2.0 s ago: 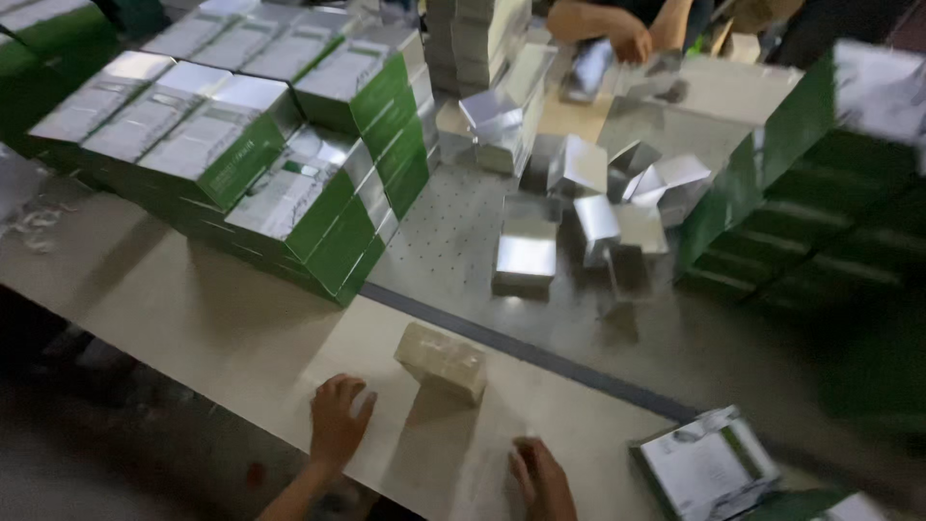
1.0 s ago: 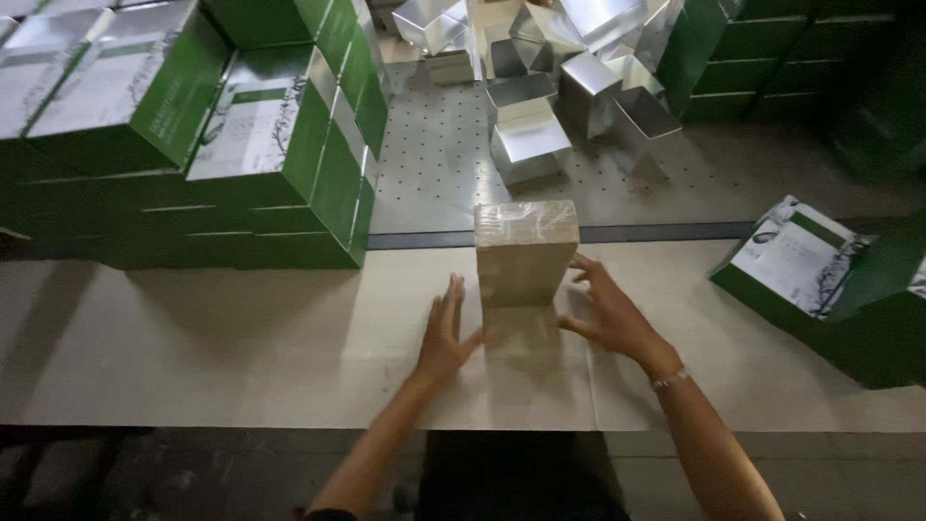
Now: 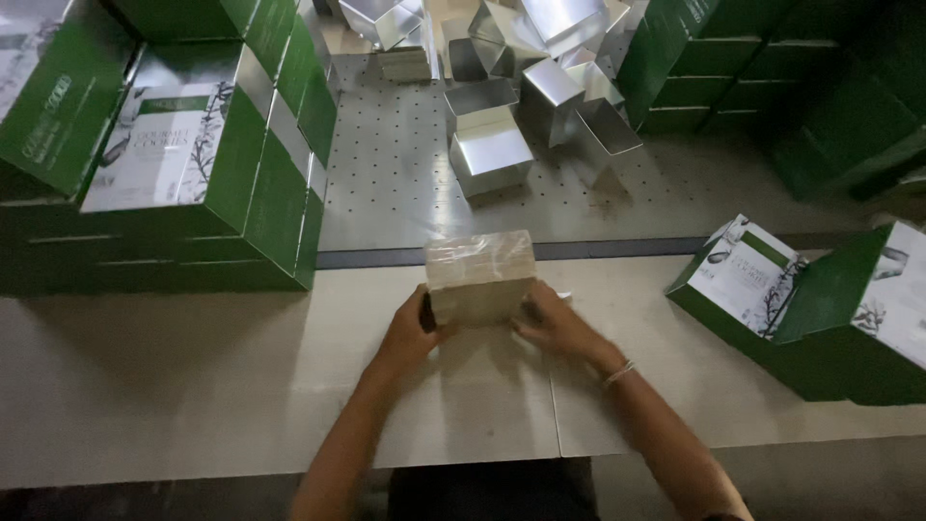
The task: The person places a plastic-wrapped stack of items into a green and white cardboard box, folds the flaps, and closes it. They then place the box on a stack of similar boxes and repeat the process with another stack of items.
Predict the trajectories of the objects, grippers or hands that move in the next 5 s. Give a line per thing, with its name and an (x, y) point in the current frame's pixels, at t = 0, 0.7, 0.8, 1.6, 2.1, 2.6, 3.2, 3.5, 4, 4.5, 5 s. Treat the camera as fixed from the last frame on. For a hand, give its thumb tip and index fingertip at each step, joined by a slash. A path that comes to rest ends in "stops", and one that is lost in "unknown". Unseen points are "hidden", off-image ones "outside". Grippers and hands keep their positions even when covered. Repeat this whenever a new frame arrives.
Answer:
plastic-wrapped tan block: (480, 278) (447, 274) (447, 274) (447, 274) (447, 274) (447, 274) (441, 280) (481, 280) (498, 285) stops
silver cardboard sleeve: (605, 140) (608, 166) (591, 210) (576, 361) (569, 349) (570, 342) (623, 318) (617, 265) (517, 217) (493, 313) (494, 333)
left hand: (465, 332)/(450, 303) (437, 354)/(380, 316) (411, 407)/(374, 371) (534, 396)/(519, 321) (528, 379)/(521, 305) (525, 372)/(525, 310) (485, 346)/(398, 292) (467, 311)/(444, 272) (416, 307)/(444, 213) (469, 320)/(461, 257) (468, 351)/(454, 304)
right hand: (511, 335)/(510, 302) (601, 211)/(619, 199) (596, 258)/(615, 236) (585, 411)/(652, 349) (574, 389)/(627, 342) (581, 393)/(632, 330) (630, 350)/(614, 341) (632, 298)/(631, 271) (548, 260)/(606, 179) (512, 334)/(540, 248) (509, 363)/(510, 310)

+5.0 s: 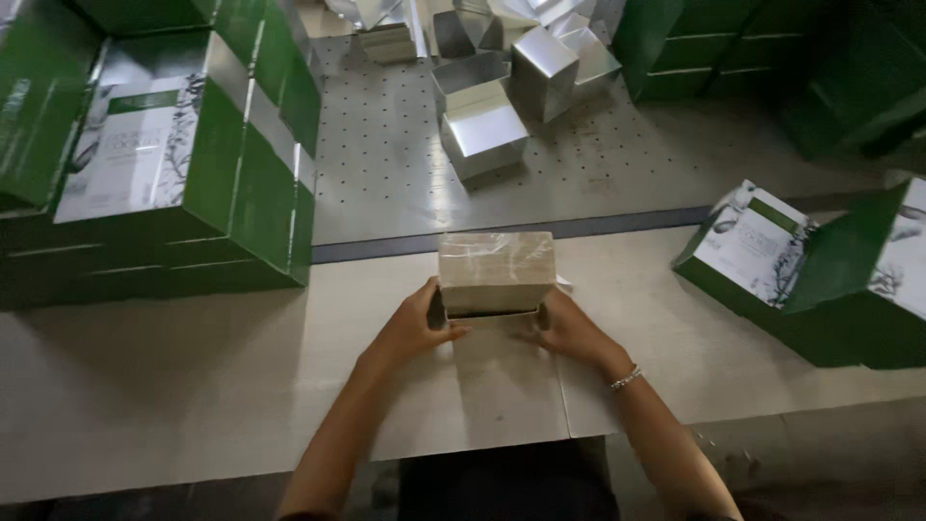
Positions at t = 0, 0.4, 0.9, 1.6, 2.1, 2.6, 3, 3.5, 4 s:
plastic-wrapped tan block: (496, 269) (492, 269) (477, 273) (413, 274) stops
silver cardboard sleeve: (495, 321) (492, 318) (479, 325) (457, 309) stops
green and white cookie box: (745, 253) (745, 253) (745, 253) (720, 239) (583, 306) (630, 321) (644, 316) (635, 304) (635, 304)
left hand: (470, 341)/(453, 294) (480, 345)/(460, 290) (474, 350)/(439, 305) (446, 382)/(378, 365) (578, 333)/(541, 271) (614, 361)/(603, 302) (631, 348)/(625, 318) (625, 333)/(621, 306) (622, 338)/(625, 300)
right hand: (512, 350)/(510, 297) (511, 340)/(511, 280) (568, 315)/(586, 274) (677, 287)/(670, 262) (561, 399)/(551, 386) (624, 365)/(632, 374) (603, 381)/(615, 363) (600, 364)/(608, 349) (612, 372)/(615, 359)

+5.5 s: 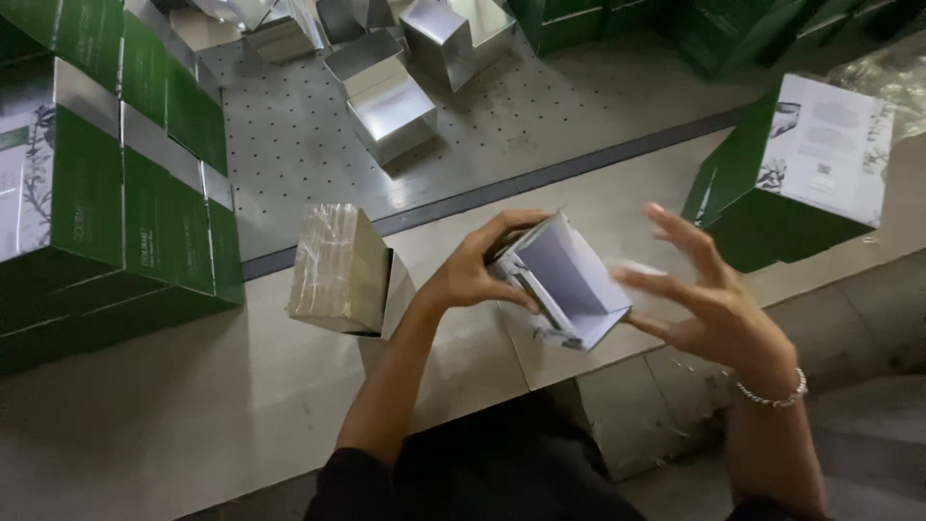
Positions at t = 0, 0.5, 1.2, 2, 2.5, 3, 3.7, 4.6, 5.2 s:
plastic-wrapped tan block: (337, 269) (337, 269) (337, 269) (337, 269) (337, 269) (337, 269) (337, 269) (355, 266) (427, 252)
silver cardboard sleeve: (388, 294) (388, 294) (388, 294) (388, 294) (388, 294) (388, 294) (388, 294) (388, 294) (436, 298)
green and white cookie box: (561, 279) (605, 197) (531, 220) (532, 217) (522, 220) (518, 231) (521, 221) (567, 187) (557, 166)
white paper backing strip: (639, 269) (628, 269) (614, 269) stops
left hand: (535, 321)/(545, 225) (495, 247)/(481, 231) (471, 197)/(520, 199) (466, 199)/(527, 201) (460, 199)/(520, 202) (459, 206)/(510, 214) (453, 215)/(514, 199) (395, 317)/(360, 323) (430, 312)/(393, 264)
right hand: (622, 331)/(617, 285) (578, 273)/(598, 275) (515, 302)/(527, 290) (517, 305)/(531, 284) (518, 302)/(525, 284) (531, 289)/(524, 284) (655, 351)/(648, 309) (595, 242)/(567, 230) (561, 228)/(562, 207)

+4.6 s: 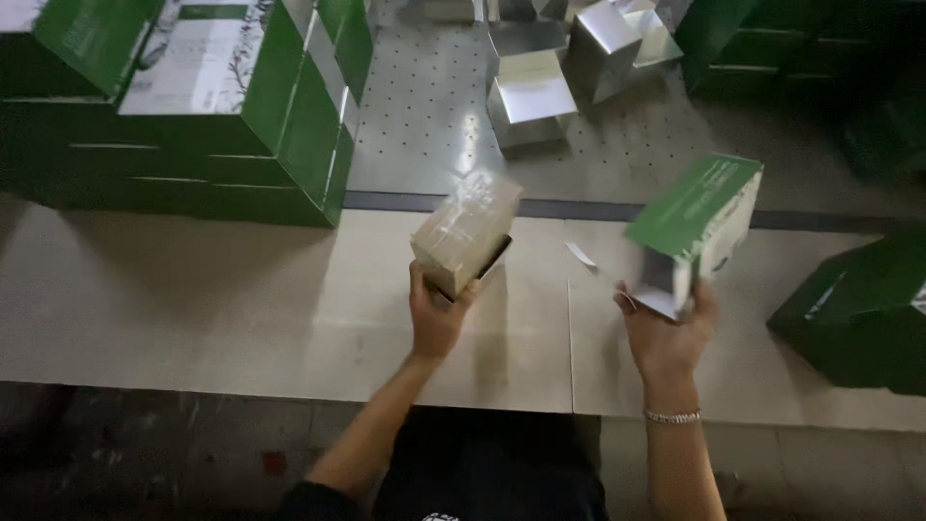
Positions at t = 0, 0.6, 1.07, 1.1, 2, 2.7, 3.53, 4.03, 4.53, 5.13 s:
plastic-wrapped tan block: (464, 232) (533, 244) (531, 244) (530, 244) (520, 260) hidden hidden hidden hidden hidden
silver cardboard sleeve: (485, 269) (526, 290) (520, 289) (519, 289) (511, 282) (511, 282) (521, 295) hidden hidden hidden
green and white cookie box: (694, 232) (701, 209) (671, 158) (670, 158) (594, 143) (607, 204) (547, 228) (556, 241) (556, 244) (550, 261)
left hand: (482, 293)/(447, 286) (514, 300)/(494, 244) (498, 297)/(491, 249) (496, 296)/(491, 250) (494, 207)/(502, 150) (461, 271)/(493, 186) (507, 308)/(492, 256) (509, 303)/(491, 250) (509, 300)/(484, 249) (474, 303)/(488, 244)
right hand: (705, 296)/(674, 273) (682, 269)/(686, 250) (693, 234)/(662, 195) (689, 229)/(659, 190) (635, 223)/(623, 169) (579, 270)/(590, 265) (557, 289)/(596, 222) (562, 291)/(565, 264) (581, 299)/(583, 297) (544, 299)/(541, 292)

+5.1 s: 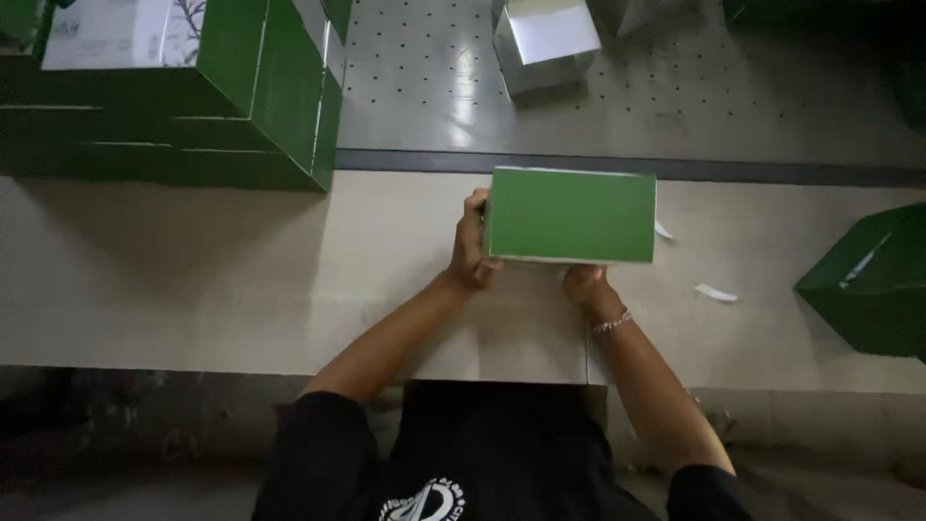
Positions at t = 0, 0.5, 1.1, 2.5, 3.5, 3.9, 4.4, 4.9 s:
green and white cookie box: (570, 217) (537, 189) (538, 180) (542, 183) (529, 181) stops
left hand: (496, 273)/(507, 204) (536, 326)/(478, 215) (470, 255)/(475, 175) (476, 260)/(483, 188) (513, 249)/(488, 179) (517, 248)/(492, 175) (508, 243)/(487, 175) (502, 253)/(479, 177)
right hand: (558, 254)/(555, 247) (528, 329)/(547, 283) (569, 222)/(567, 192) (578, 247)/(582, 193) (567, 265)/(571, 237) (564, 256)/(558, 219) (557, 258)/(558, 220) (564, 259)/(557, 228)

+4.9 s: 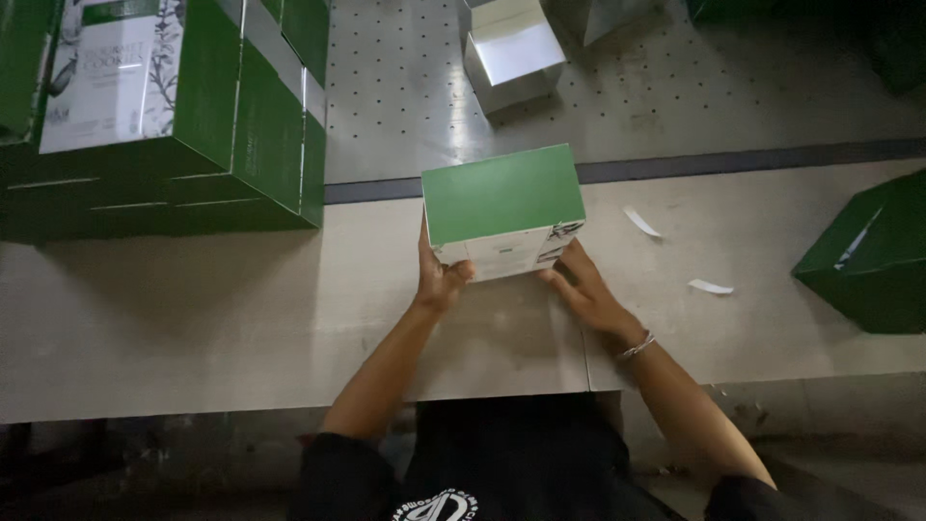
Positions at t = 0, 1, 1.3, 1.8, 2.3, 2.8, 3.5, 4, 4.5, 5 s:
green and white cookie box: (502, 211) (504, 207) (499, 207) (507, 202) (525, 201) (542, 208) (547, 214) (538, 204) (531, 222) (520, 205)
left hand: (477, 281)/(450, 210) (477, 274)/(453, 211) (461, 280)/(442, 222) (489, 276)/(452, 206) (509, 278)/(462, 221) (507, 277)/(464, 221) (502, 278)/(470, 222) (495, 292)/(460, 208) (469, 286)/(458, 214) (470, 287)/(466, 215)
right hand: (545, 278)/(536, 248) (546, 277)/(533, 245) (547, 275)/(535, 239) (552, 251)/(550, 190) (551, 247)/(535, 209) (566, 250)/(563, 221) (554, 272)/(561, 233) (529, 265)/(541, 223) (565, 266)/(595, 223) (543, 254)/(588, 207)

